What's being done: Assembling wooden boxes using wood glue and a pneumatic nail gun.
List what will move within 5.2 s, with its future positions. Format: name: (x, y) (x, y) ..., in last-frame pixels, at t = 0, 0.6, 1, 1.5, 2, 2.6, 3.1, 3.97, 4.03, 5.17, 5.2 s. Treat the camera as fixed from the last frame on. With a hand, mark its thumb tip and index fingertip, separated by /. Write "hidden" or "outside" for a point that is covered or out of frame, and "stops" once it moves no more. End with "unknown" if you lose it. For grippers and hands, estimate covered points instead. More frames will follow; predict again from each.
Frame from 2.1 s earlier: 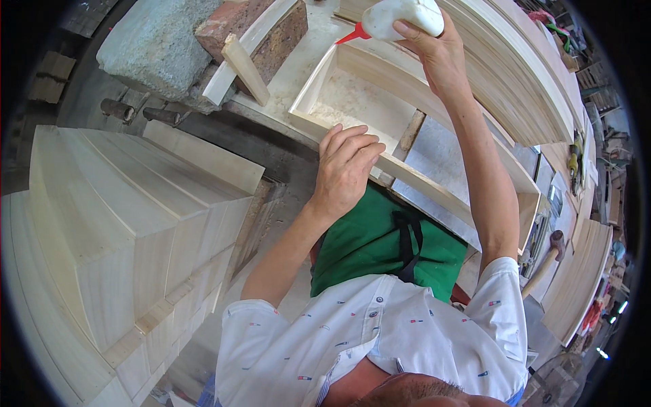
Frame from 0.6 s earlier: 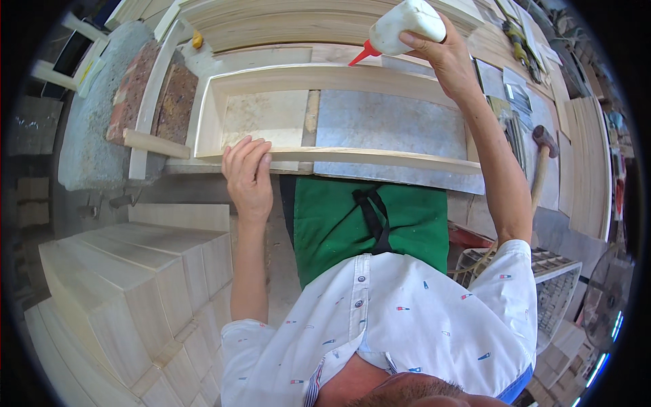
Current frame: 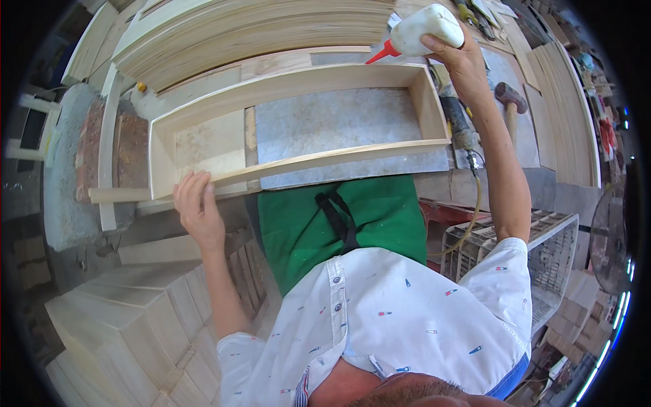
white glue bottle with red nozzle: (422, 31) (481, 51) (487, 61) (504, 95) (518, 139) (195, 113) (159, 142) (283, 108) (300, 108) (510, 142) (513, 143)
left hand: (210, 185)/(208, 176) (205, 187)/(204, 176) (205, 185)/(203, 175) (205, 183)/(203, 175) (204, 182)/(200, 171) (178, 203)/(145, 206) (182, 200)/(151, 199) (179, 202)/(151, 199) (178, 202)/(151, 199) (170, 204)/(147, 201) (169, 204)/(147, 201)
right hand: (427, 37)/(431, 17) (483, 56)/(486, 43) (490, 64)/(491, 53) (507, 100)/(507, 82) (525, 142)/(523, 122) (189, 126)/(191, 91) (148, 168)/(146, 132) (284, 130)/(290, 74) (301, 129)/(309, 73) (512, 151)/(521, 127) (514, 152)/(524, 128)

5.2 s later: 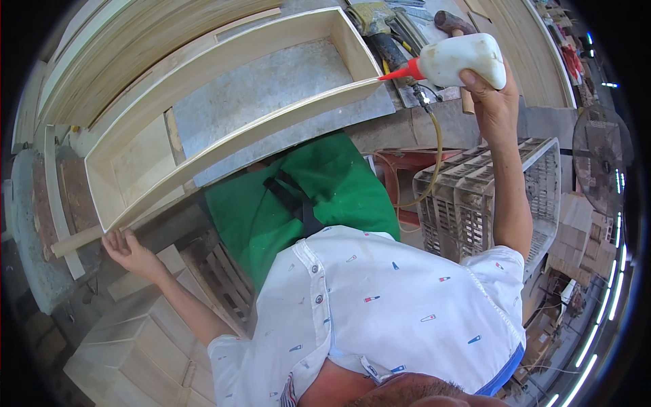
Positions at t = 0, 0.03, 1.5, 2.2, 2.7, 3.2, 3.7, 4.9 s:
white glue bottle with red nozzle: (458, 61) (462, 61) outside stops
thin pinkish plywood panel: hidden hidden outside outside outside outside (224, 92) (222, 106)
right hand: (464, 73)/(471, 46) (468, 73)/(475, 46) outside outside outside outside (368, 13)/(358, 6) (363, 39)/(357, 34)

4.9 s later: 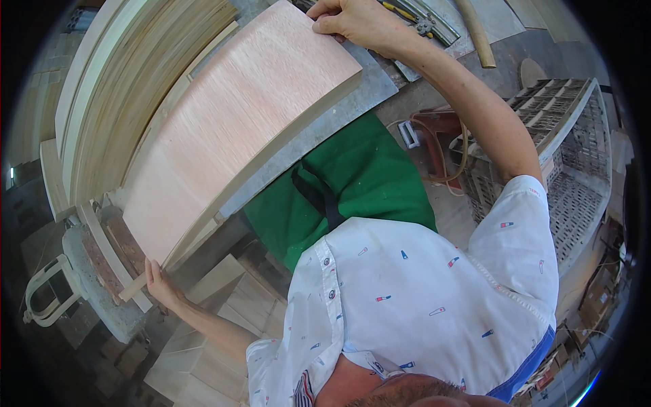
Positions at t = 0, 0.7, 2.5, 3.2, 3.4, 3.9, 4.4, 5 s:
thin pinkish plywood panel: (236, 120) (222, 125) (229, 119) (229, 119) (229, 119) (229, 119) (229, 119) (204, 123)
yellow pneumatic nail gun: (386, 30) (386, 30) (471, 34) (438, 60) (436, 61) (447, 54) (319, 83) (264, 142)
left hand: (152, 262)/(146, 257) (319, 108)/(316, 80) (361, 72)/(361, 53) (356, 77)/(355, 53) (355, 78)/(355, 53) (349, 78)/(351, 51) (151, 260)/(140, 255) (153, 243)/(141, 239)
right hand: (321, 24)/(316, 19) (319, 26)/(315, 21) (493, 22)/outside (436, 83)/(439, 60) (433, 85)/(441, 62) (461, 86)/(463, 69) (356, 98)/(364, 76) (294, 172)/(302, 140)

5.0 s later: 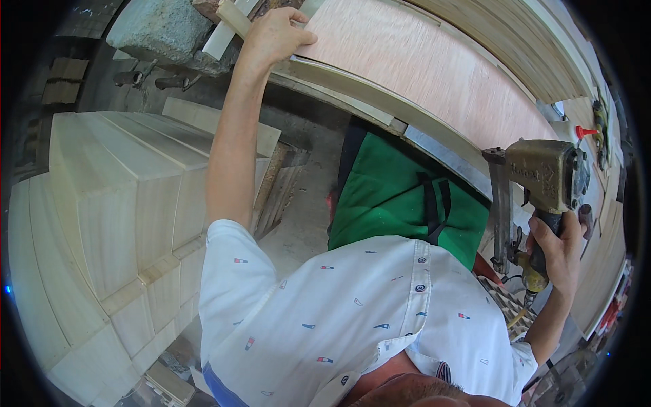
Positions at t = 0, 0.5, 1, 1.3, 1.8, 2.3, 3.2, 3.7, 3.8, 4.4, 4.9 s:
yellow pneumatic nail gun: (539, 195) (537, 196) (510, 195) (511, 190) (511, 191) (511, 190) (355, 39) (343, 37) (345, 39) (334, 43) (399, 59)
left hand: (311, 39)/(300, 20) (311, 40)/(299, 24) (308, 42)/(299, 27) (312, 42)/(301, 27) (311, 42)/(300, 30) (313, 43)/(300, 31) (308, 46)/(304, 34) (308, 44)/(311, 38) (307, 45)/(311, 39) (306, 42)/(311, 41) (305, 43)/(306, 38)
right hand: (534, 222)/(540, 216) (532, 223)/(539, 220) (507, 227)/(514, 206) (505, 222)/(512, 200) (506, 220)/(511, 198) (505, 221)/(512, 198) (342, 41)/(361, 33) (330, 40)/(349, 32) (335, 42)/(353, 34) (319, 43)/(342, 32) (391, 65)/(405, 56)

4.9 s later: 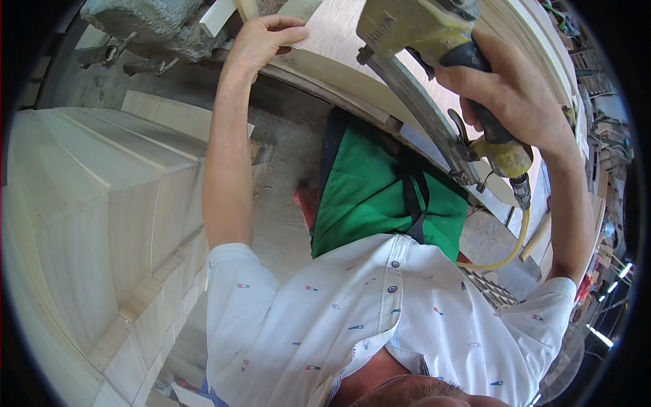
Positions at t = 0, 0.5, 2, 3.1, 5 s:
rectangular wooden box frame: (366, 90) (366, 90) (366, 90) (366, 90) (455, 129)
thin pinkish plywood panel: (417, 69) (417, 69) (417, 69) (417, 69) (418, 94)
yellow pneumatic nail gun: (442, 66) (447, 79) (537, 189) (532, 205) (555, 210)
left hand: (307, 29)/(305, 25) (305, 29)/(303, 25) (280, 28)/(276, 24) unknown
right hand: (440, 72)/(442, 64) (450, 94)/(451, 81) (536, 207)/(536, 199) (533, 219)/(534, 216) (508, 104)/(514, 102)

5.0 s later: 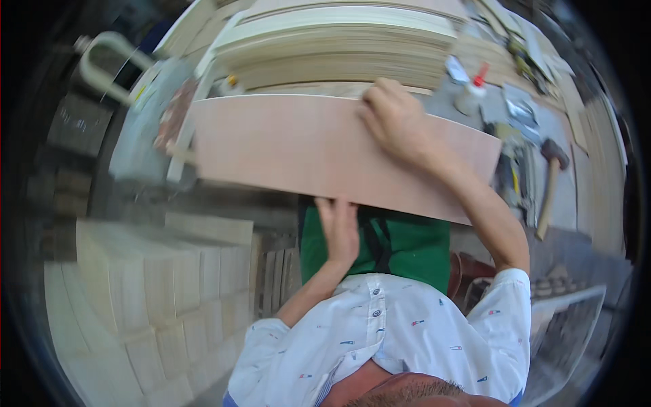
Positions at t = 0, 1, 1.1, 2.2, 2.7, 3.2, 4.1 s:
rectangular wooden box frame: (341, 163) (357, 194) (358, 193) (368, 180) (376, 176) (378, 173) (351, 174)
thin pinkish plywood panel: (341, 148) (367, 156) (369, 155) (369, 140) (378, 138) (378, 136) (369, 135)
left hand: (339, 192)/(323, 174) (356, 125)/(351, 108) (354, 121)/(351, 99) (267, 173)/(237, 151) (251, 170)/(227, 151) (249, 169)/(223, 151) (468, 170)/(482, 167)
right hand: (365, 108)/(371, 101) (339, 211)/(345, 204) (341, 210)/(347, 201) (503, 170)/(499, 172) (492, 167)/(495, 172) (499, 167)/(496, 175) (507, 164)/(502, 168)

